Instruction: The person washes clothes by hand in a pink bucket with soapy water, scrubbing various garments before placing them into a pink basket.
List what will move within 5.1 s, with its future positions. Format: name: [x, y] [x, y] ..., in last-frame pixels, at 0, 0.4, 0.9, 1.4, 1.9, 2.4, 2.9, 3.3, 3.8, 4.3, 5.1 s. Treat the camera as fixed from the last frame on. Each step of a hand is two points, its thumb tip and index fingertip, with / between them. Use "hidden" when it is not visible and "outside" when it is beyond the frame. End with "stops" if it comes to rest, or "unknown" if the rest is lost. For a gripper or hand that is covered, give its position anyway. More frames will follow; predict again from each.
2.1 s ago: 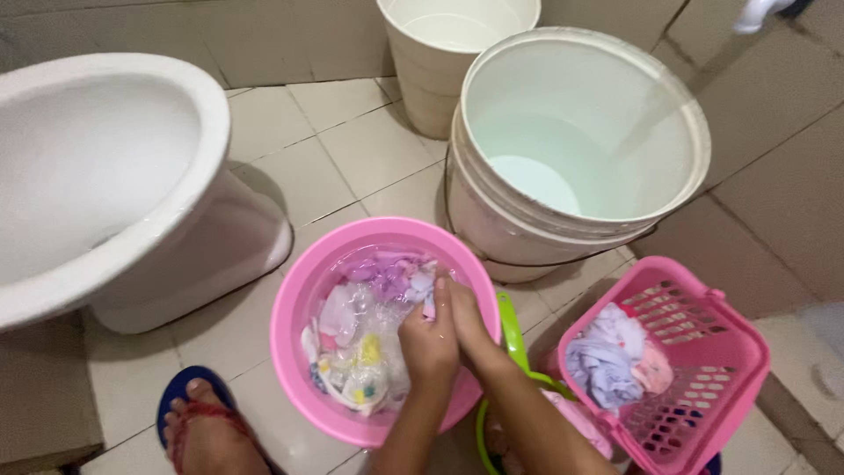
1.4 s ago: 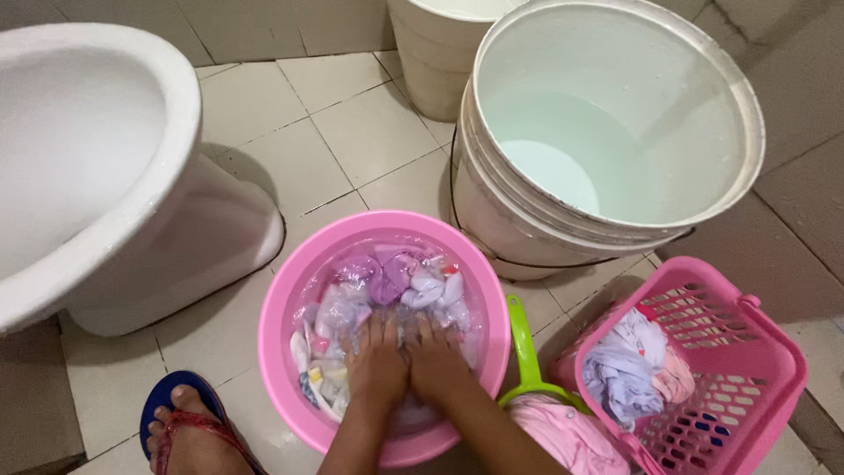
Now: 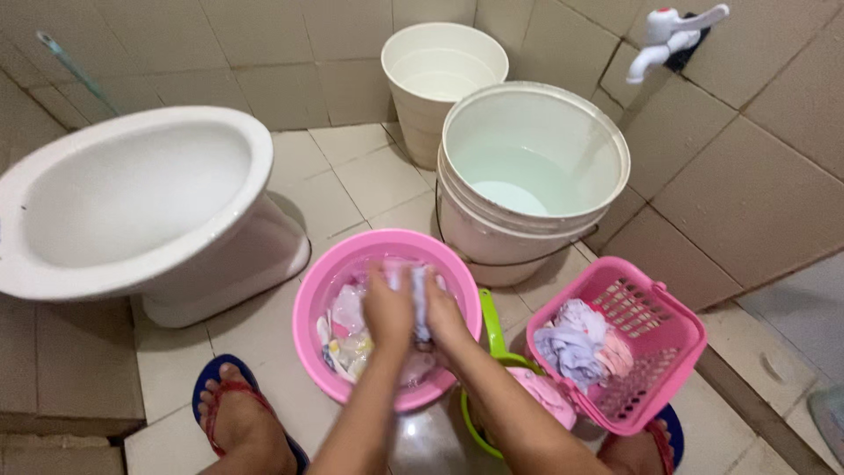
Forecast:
pale lavender garment: [418, 298] [418, 282] [400, 283] [425, 286] [412, 284] [412, 266] [438, 279] [441, 275] [411, 286] [388, 288] [395, 288]
left hand: [413, 265]/[401, 268] [408, 261]/[400, 265] [370, 291]/[366, 277] [406, 260]/[410, 265] [408, 259]/[395, 265] [387, 238]/[403, 240] [415, 249]/[437, 258] [436, 253]/[432, 256] [411, 244]/[414, 258] [348, 264]/[342, 264] [365, 286]/[369, 288]
right hand: [436, 275]/[418, 287] [432, 251]/[418, 277] [421, 265]/[433, 262] [424, 254]/[408, 264] [424, 254]/[407, 272] [432, 239]/[425, 245] [458, 251]/[427, 266] [447, 253]/[464, 253] [422, 256]/[418, 263] [433, 291]/[440, 281] [436, 288]/[422, 277]

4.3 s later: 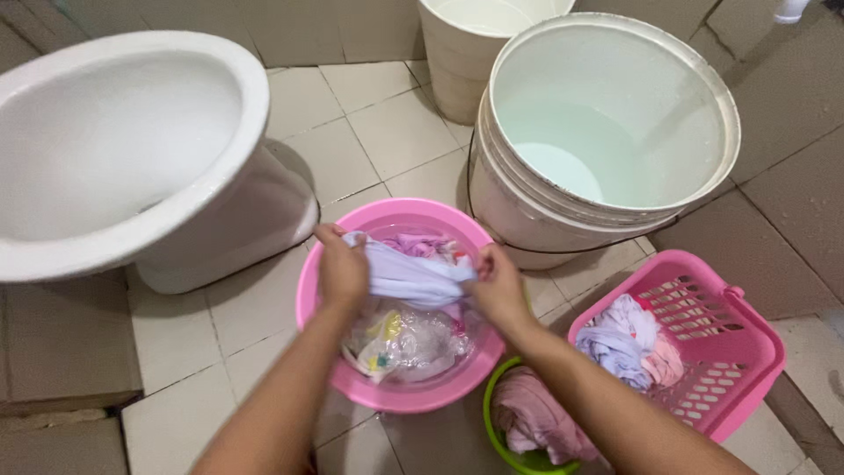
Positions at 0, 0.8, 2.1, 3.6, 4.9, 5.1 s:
pale lavender garment: [411, 276] [419, 273] [421, 335] [467, 290] [428, 277] [480, 254]
left hand: [365, 244]/[358, 243] [384, 270]/[389, 272] [400, 339]/[405, 330] [491, 275]/[490, 276] [390, 235]/[404, 249] [471, 236]/[461, 231]
right hand: [464, 282]/[473, 271] [466, 275]/[451, 262] [446, 368]/[431, 328] [450, 265]/[425, 271] [466, 257]/[457, 270] [484, 227]/[462, 237]

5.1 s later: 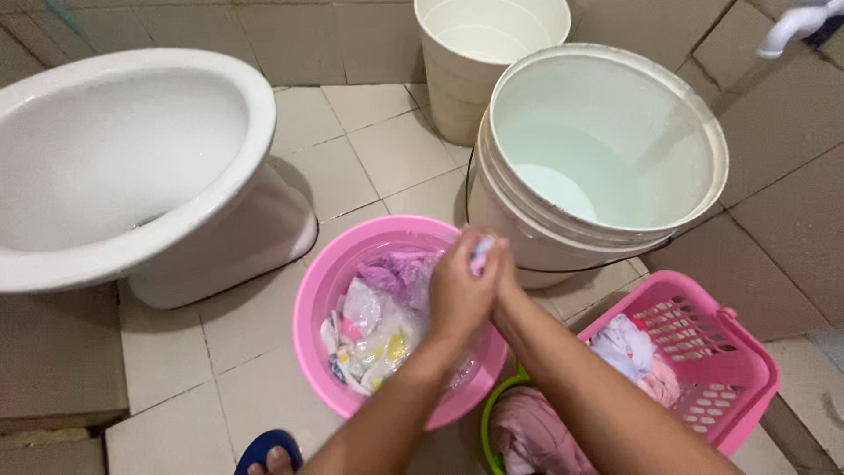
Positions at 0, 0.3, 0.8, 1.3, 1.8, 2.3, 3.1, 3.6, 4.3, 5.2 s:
pale lavender garment: [480, 257] [475, 267] [475, 266] [456, 284] [415, 325] [421, 314] [467, 269] [437, 239] hidden [642, 299]
left hand: [471, 239]/[462, 234] [482, 234]/[479, 246] [489, 236]/[482, 237] [442, 244]/[449, 234] [416, 317]/[410, 283] [415, 308]/[386, 323] [474, 215]/[469, 222] [405, 235]/[450, 236] [439, 235]/[456, 245] [642, 296]/[633, 288]
right hand: [483, 231]/[462, 240] [486, 231]/[469, 241] [477, 227]/[458, 234] [456, 241]/[431, 257] [441, 336]/[426, 299] [435, 291]/[429, 311] [486, 211]/[459, 232] [438, 219]/[455, 237] [427, 238]/[430, 236] [675, 302]/[655, 284]

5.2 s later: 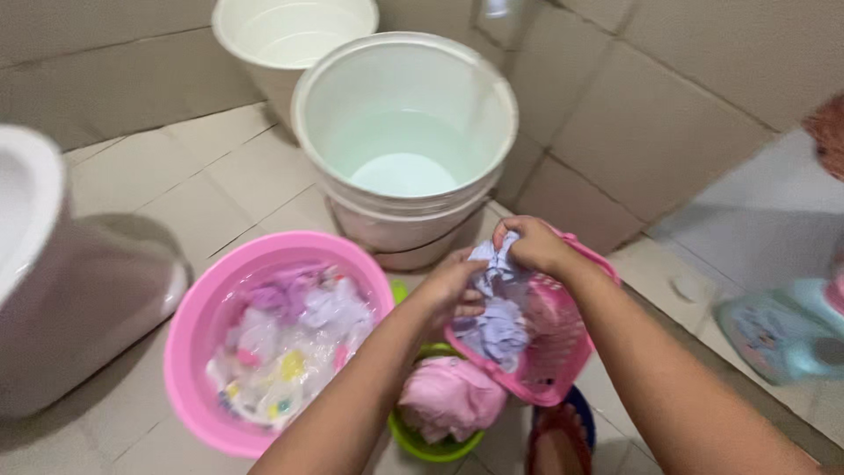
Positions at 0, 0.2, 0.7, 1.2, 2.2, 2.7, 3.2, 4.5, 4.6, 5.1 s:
pale lavender garment: [496, 267] [497, 279] [508, 289] stops
small white sock with pink trim: [336, 358] [336, 358] [336, 358] [334, 387] [289, 307] [299, 327] [284, 317] [297, 363] [281, 352] [305, 313]
left hand: [479, 267]/[478, 262] [479, 284]/[478, 271] [359, 295]/[364, 280] [285, 350]/[292, 342] [292, 300]/[296, 307] [288, 313]/[306, 308] [280, 311]/[289, 318] [280, 353]/[295, 353] [268, 344]/[288, 347] [287, 291]/[296, 297]
right hand: [513, 262]/[495, 252] [518, 268]/[508, 244] [398, 293]/[390, 287] [349, 382]/[327, 381] [298, 292]/[284, 313] [302, 296]/[297, 321] [296, 306]/[297, 309] [306, 363]/[318, 361] [279, 339]/[290, 344] [297, 291]/[290, 290]

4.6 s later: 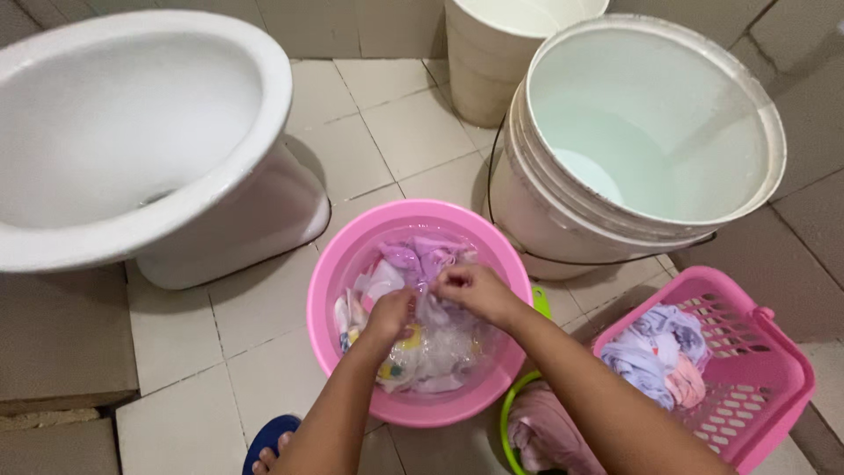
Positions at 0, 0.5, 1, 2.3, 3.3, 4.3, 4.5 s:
small white sock with pink trim: [430, 302] [479, 276] [452, 277] [455, 267] [493, 296] [462, 263] [500, 266]
left hand: [410, 287]/[423, 296] [463, 248]/[464, 256] [455, 241]/[454, 238] [430, 252]/[441, 264] [485, 258]/[488, 257] [440, 244]/[445, 247] [516, 267]/[505, 263]
right hand: [435, 290]/[441, 298] [467, 250]/[458, 247] [456, 250]/[442, 257] [463, 239]/[465, 253] [482, 274]/[474, 276] [466, 246]/[465, 248] [503, 247]/[492, 243]

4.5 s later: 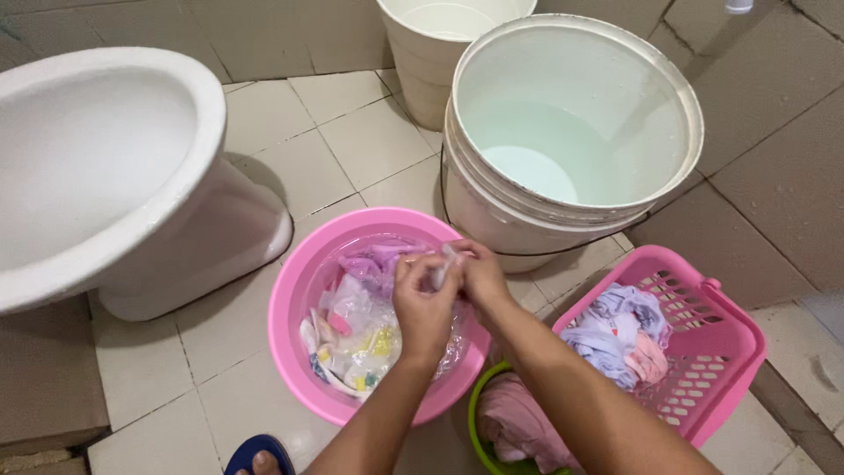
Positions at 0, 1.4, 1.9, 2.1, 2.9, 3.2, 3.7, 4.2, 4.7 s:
small white sock with pink trim: [443, 268] [441, 292] [469, 292] [590, 289] hidden hidden hidden hidden hidden
small white sock with pink cuff: [347, 307] [337, 307] [362, 304] [390, 273] [437, 286] [411, 281] [416, 338] [419, 293] [424, 287]
left hand: [458, 267]/[447, 265] [335, 297]/[336, 296] [359, 282]/[357, 284] [400, 259]/[398, 264] [442, 283]/[441, 276] [396, 274]/[390, 294] [396, 356]/[399, 336] [407, 277]/[412, 302] [421, 273]/[427, 304]
right hand: [453, 250]/[444, 246] [433, 262]/[434, 299] [468, 272]/[458, 276] [574, 272]/[572, 279] [449, 309]/[448, 277] [428, 278]/[429, 266] [436, 343]/[435, 343] [418, 279]/[417, 275] [410, 289]/[399, 286]

